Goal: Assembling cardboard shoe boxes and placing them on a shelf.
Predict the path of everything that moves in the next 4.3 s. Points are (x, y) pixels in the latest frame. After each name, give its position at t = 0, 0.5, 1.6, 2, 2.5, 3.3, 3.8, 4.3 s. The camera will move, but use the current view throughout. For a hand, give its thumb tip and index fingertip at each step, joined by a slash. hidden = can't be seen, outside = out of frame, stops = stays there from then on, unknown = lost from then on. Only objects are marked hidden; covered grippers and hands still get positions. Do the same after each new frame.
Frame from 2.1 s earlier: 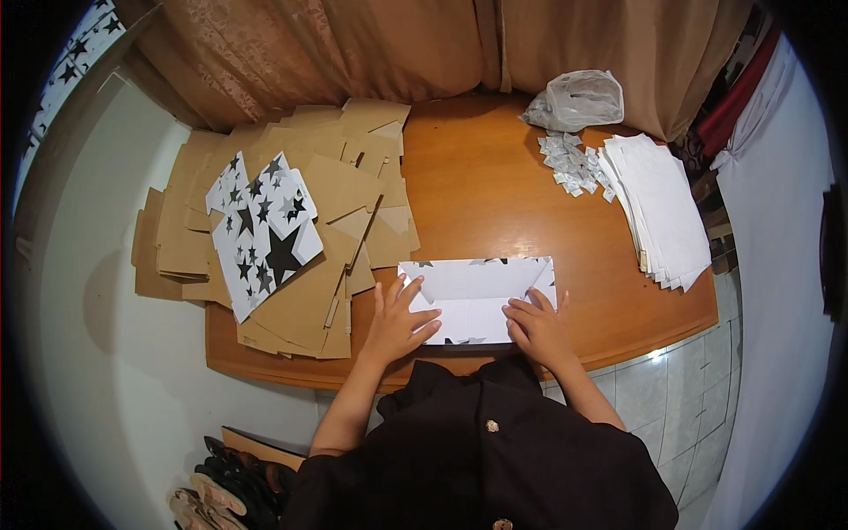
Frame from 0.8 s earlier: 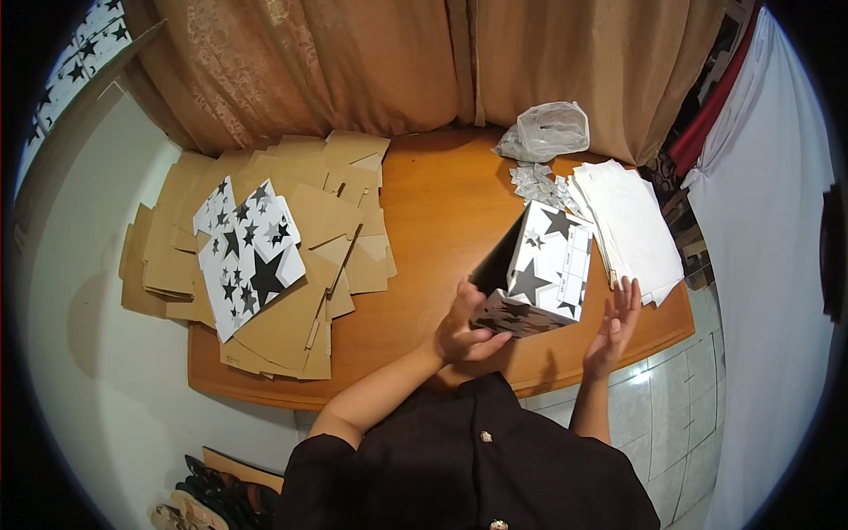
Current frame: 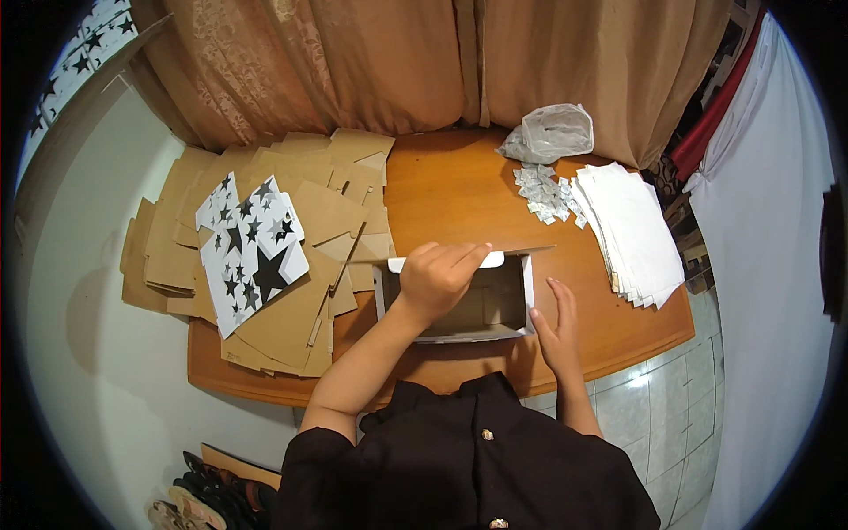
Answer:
star-patterned shoe box: (461, 298) (461, 291) (485, 268) stops
white tissue paper sheet: (633, 232) (633, 232) (633, 232) (636, 234) (632, 236) (506, 262) (478, 247) (489, 271)
left hand: (468, 259)/(485, 246) (414, 265)/(406, 238) (425, 346)/(423, 337) (447, 334)/(445, 326) (457, 311)/(457, 302) (479, 295)/(501, 282) (423, 204)/(423, 207) (492, 300)/(507, 285)
right hand: (536, 313)/(550, 284) (514, 333)/(526, 305) (554, 265)/(553, 257) (635, 295)/(639, 290) (605, 267)/(609, 267) (561, 303)/(554, 288) (543, 288)/(544, 279) (540, 314)/(554, 311)

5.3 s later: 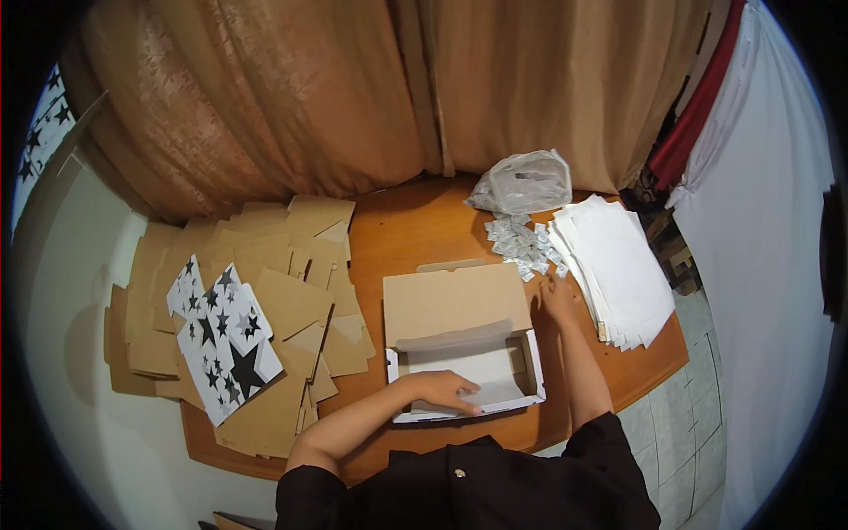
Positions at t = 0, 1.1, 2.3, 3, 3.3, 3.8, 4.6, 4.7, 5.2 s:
star-patterned shoe box: (461, 351) (461, 351) (461, 351) (461, 351) (461, 351) (461, 351) (461, 351) (456, 368) (458, 370)
white tissue paper sheet: (461, 368) (445, 383) (450, 385) (456, 386) (451, 393) (454, 406) (444, 428) stops
small silica gel packet: hidden (487, 397) hidden hidden hidden hidden (457, 414) stops
left hand: (478, 403)/(478, 389) (444, 431)/(444, 426) (444, 409)/(438, 387) (432, 367)/(428, 366) (436, 372)/(434, 372) (428, 376)/(440, 364) (420, 431)/(419, 409) (441, 440)/(446, 427) (452, 402)/(453, 398)
right hand: (542, 287)/(546, 278) (490, 394)/(494, 389) (504, 384)/(509, 382) (492, 386)/(489, 383) (481, 374)/(473, 368) (499, 388)/(499, 389) (530, 339)/(539, 323) (531, 324)/(538, 312) (553, 311)/(550, 294)

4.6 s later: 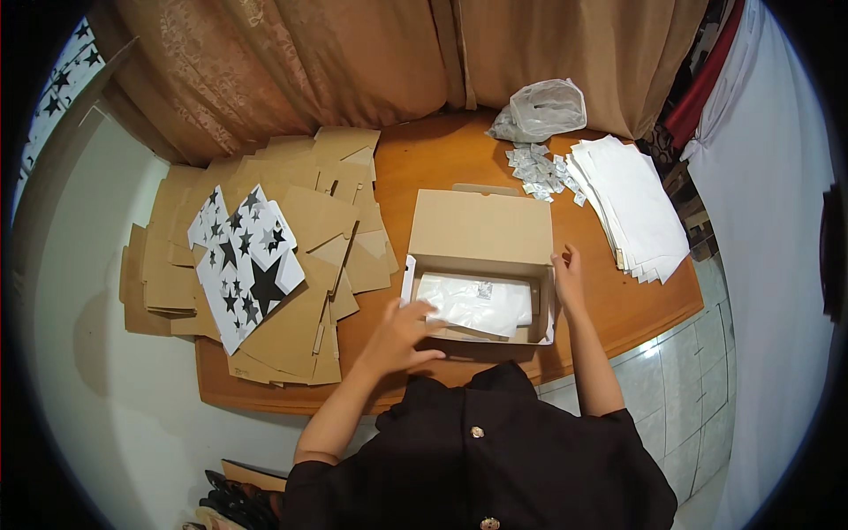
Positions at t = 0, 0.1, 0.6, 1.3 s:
left hand: (441, 344)/(440, 319) (461, 357)/(467, 342) (472, 319)/(473, 315) (458, 335)/(467, 329)
right hand: (549, 256)/(557, 243) (550, 242)/(557, 235) (571, 218)/(567, 205) (517, 317)/(533, 293)

